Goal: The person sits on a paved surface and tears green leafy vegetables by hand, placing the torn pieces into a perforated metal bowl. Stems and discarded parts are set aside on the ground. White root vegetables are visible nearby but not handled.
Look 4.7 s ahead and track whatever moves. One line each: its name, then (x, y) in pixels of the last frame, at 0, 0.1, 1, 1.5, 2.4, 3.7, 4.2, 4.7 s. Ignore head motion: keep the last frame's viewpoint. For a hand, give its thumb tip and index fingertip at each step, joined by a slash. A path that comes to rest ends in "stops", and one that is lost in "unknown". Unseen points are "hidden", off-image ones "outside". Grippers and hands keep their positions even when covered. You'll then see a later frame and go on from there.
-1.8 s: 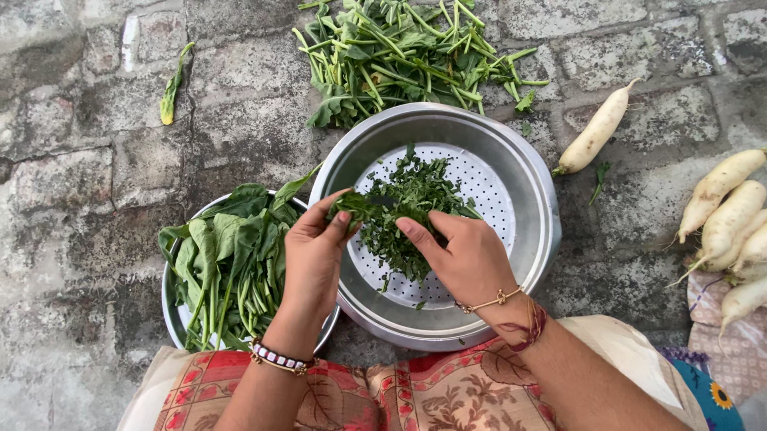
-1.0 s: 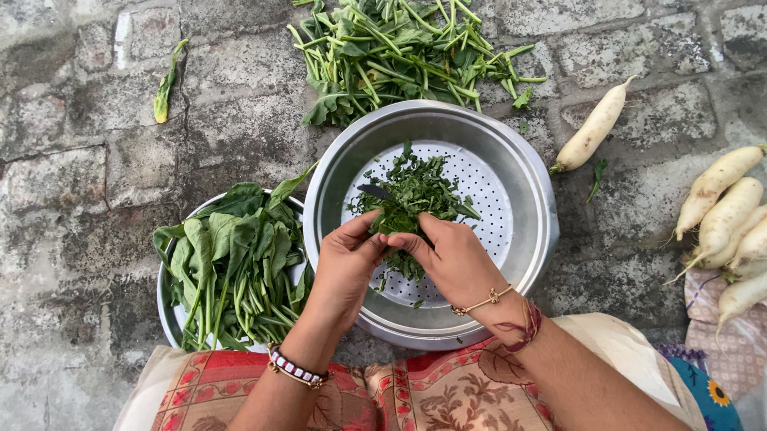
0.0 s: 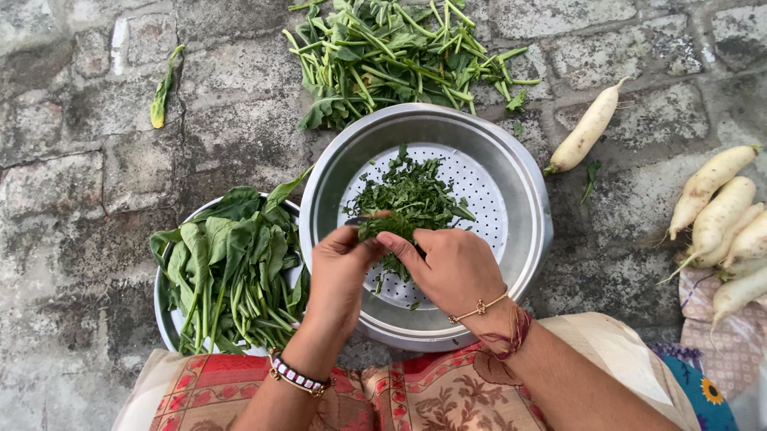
small curved knife: (372, 223) (385, 228) (397, 208) (387, 225) (404, 216) (383, 222) (367, 229) (406, 212)
small wad of green leaves: (386, 227) (337, 213) (395, 225) (392, 231) (355, 215) (389, 228) (383, 234) (352, 218)
left hand: (375, 234)/(382, 218) (333, 215)/(336, 199) (381, 236)/(387, 214) (378, 238)/(384, 228) (358, 224)/(361, 203) (374, 238)/(375, 228) (379, 242)/(380, 237) (354, 224)/(355, 210)
right hand: (385, 243)/(427, 267) (386, 241)/(429, 267) (386, 244)/(422, 247) (383, 245)/(414, 260) (401, 225)/(425, 232) (382, 246)/(419, 260) (381, 244)/(412, 261) (403, 221)/(426, 227)

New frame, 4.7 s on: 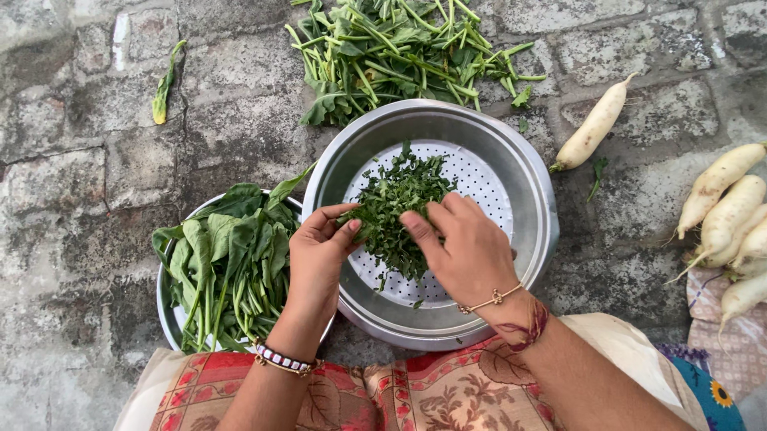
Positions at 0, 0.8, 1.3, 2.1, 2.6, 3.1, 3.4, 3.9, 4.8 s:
small curved knife: (407, 211) (392, 204) (382, 219) (383, 212) (427, 201) (430, 188) (417, 211) (410, 192) (385, 205)
small wad of green leaves: (354, 217) (391, 224) (388, 228) (355, 219) (342, 213) (344, 214) (352, 216) (390, 235) (390, 226)
left hand: (355, 222)/(356, 208) (382, 234)/(388, 215) (380, 234)/(380, 231) (348, 221)/(352, 211) (342, 215)/(342, 205) (341, 216)/(342, 202) (348, 218)/(351, 205) (386, 232)/(391, 230) (378, 233)/(379, 234)
right hand: (404, 219)/(427, 226) (388, 238)/(425, 243) (388, 236)/(421, 256) (395, 225)/(432, 250) (418, 226)/(439, 200) (442, 224)/(445, 195) (424, 222)/(442, 215) (400, 234)/(409, 223) (389, 245)/(423, 238)

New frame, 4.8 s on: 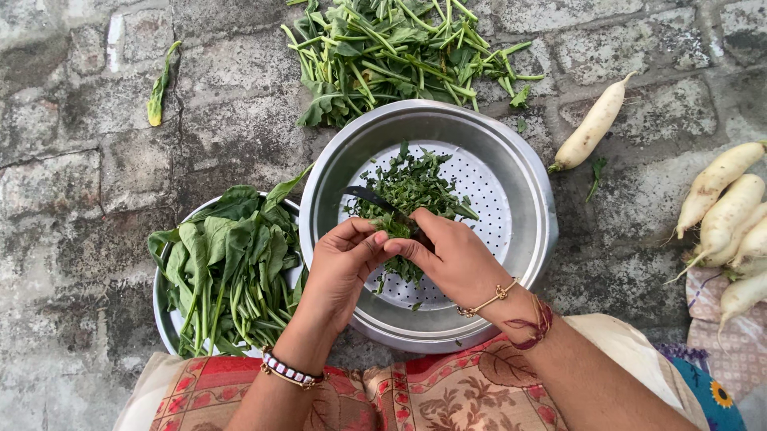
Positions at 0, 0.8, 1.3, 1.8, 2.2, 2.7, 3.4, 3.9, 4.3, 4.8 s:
small curved knife: (386, 205) (374, 224) (385, 210) (395, 207) (387, 209) (376, 222) (393, 205) (381, 212) (375, 220) (387, 204)
small wad of green leaves: (391, 226) (388, 231) (359, 215) (390, 227) (392, 228) (390, 231) (383, 224) (391, 232) (387, 235) (371, 217)
left hand: (379, 233)/(379, 233) (376, 235)/(376, 233) (353, 218)/(356, 211) (373, 229)/(382, 220) (381, 235)/(385, 228) (376, 235)/(379, 235) (366, 228)/(373, 217) (378, 235)/(381, 232) (379, 243)/(378, 234) (360, 226)/(366, 212)
right hand: (390, 245)/(423, 238) (388, 241)/(424, 260) (403, 222)/(424, 228) (392, 238)/(433, 240) (392, 236)/(424, 243) (387, 242)/(419, 256) (391, 243)/(427, 246) (387, 244)/(419, 245) (383, 243)/(416, 256) (406, 216)/(427, 257)

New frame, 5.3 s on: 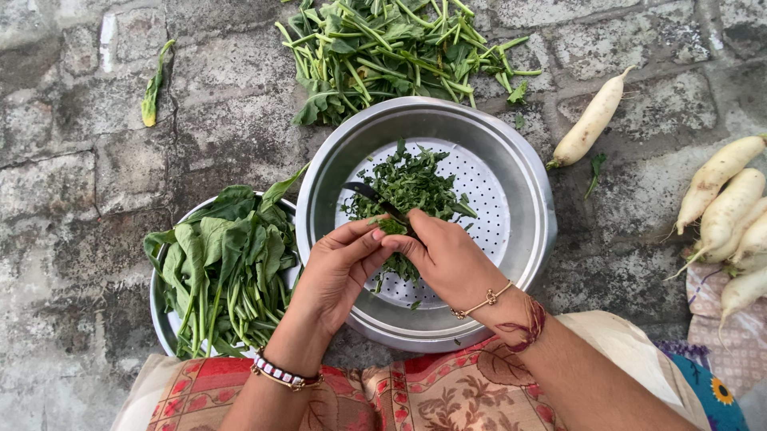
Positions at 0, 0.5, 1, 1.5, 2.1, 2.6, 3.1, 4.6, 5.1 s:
small curved knife: (385, 205) (374, 216) (393, 201) (379, 214) (399, 204) (441, 205) (439, 194) (485, 205) (483, 209)
small wad of green leaves: (389, 226) (386, 223) (390, 222) (387, 224) (361, 205) hidden hidden hidden hidden
heap of chopped greens: (409, 196) (409, 196) (409, 196) (409, 196) (409, 196) (406, 213) (412, 222) (422, 215) (422, 215)
left hand: (372, 231)/(382, 224) (370, 225)/(377, 221) (371, 227)/(379, 219) (372, 229)/(378, 222) (350, 207)/(361, 206) (405, 278)/(405, 230) (399, 249)/(393, 206) (341, 256)/(289, 235) (342, 265)/(283, 250)
right hand: (389, 240)/(420, 238) (389, 231)/(426, 255) (388, 238)/(428, 234) (390, 232)/(424, 251) (418, 199)/(431, 250) (417, 250)/(443, 188) (421, 240)/(445, 181) (492, 235)/(497, 201) (489, 240)/(495, 207)

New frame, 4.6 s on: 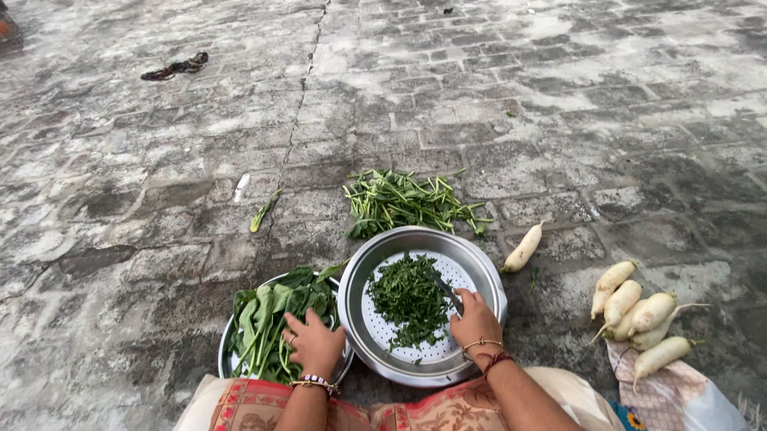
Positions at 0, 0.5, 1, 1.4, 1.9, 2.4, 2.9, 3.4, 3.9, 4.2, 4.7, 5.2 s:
small curved knife: (449, 293) (449, 298) (527, 295) (523, 293) (528, 302) (539, 312) (522, 302) (510, 297) (502, 293) (487, 297) (473, 292) (491, 293)
perforated metal bowl: (422, 305) (422, 305) (424, 306) (434, 286) (435, 289) (434, 289) (437, 292) (437, 298) (432, 292) (428, 288) stops
round steel plate of leaves: (285, 334) (285, 334) (285, 335) (277, 327) (292, 318) (291, 321) (294, 324) (294, 331) (292, 323) (289, 318) (295, 313) (295, 313)
heap of chopped greens: (409, 299) (409, 299) (412, 300) (422, 281) (422, 283) (421, 285) (424, 289) (425, 295) (419, 290) (417, 286) (422, 281) (420, 279)
left hand: (344, 329)/(308, 309) (345, 333)/(300, 321) (344, 359)/(334, 341) (333, 339)/(340, 331) (353, 348)/(351, 326) (340, 354)/(334, 333) (341, 359)/(331, 337) (343, 361)/(334, 340) (342, 357)/(335, 338) (333, 345)/(327, 336) (303, 308)/(279, 307) (301, 310)/(287, 312)
right hand: (455, 315)/(457, 291) (453, 319)/(457, 297) (491, 313)/(513, 305) (499, 314)/(513, 314) (494, 314)/(502, 322) (502, 327)/(525, 324) (486, 324)/(507, 312) (476, 323)/(500, 308) (469, 317)/(487, 304) (461, 321)/(475, 306) (459, 314)/(464, 301) (473, 301)/(492, 290)

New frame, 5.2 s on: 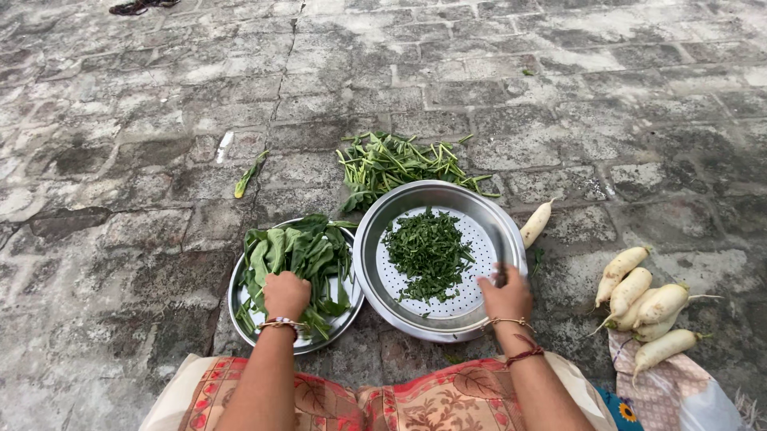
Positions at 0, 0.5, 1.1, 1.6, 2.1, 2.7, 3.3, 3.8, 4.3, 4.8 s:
small curved knife: (500, 271) (524, 283) (495, 265) (424, 259) (379, 258) (435, 288) (442, 294) (426, 278) (429, 273) (418, 269)
perforated metal bowl: (440, 260) (440, 262) (443, 275) stops
bunch of long-stemmed green leaves: (288, 266) (292, 252) (316, 254) (314, 245) (271, 246) (410, 241) (412, 249) (407, 246) (398, 242) (381, 240)
left hand: (304, 282)/(290, 283) (294, 257)/(294, 259) (329, 258)/(348, 265) (317, 258)/(335, 260) (268, 248)/(284, 253) (401, 281)/(391, 250) (395, 280)/(392, 262) (401, 287)/(392, 252) (399, 263)/(388, 260) (405, 257)/(407, 261)
right hand: (481, 278)/(500, 268) (497, 307)/(513, 302) (470, 275)/(496, 253) (399, 266)/(406, 261) (357, 267)/(358, 265) (410, 273)/(411, 281) (426, 262)/(424, 268) (401, 273)/(408, 275) (406, 276)/(418, 265) (399, 276)/(407, 260)

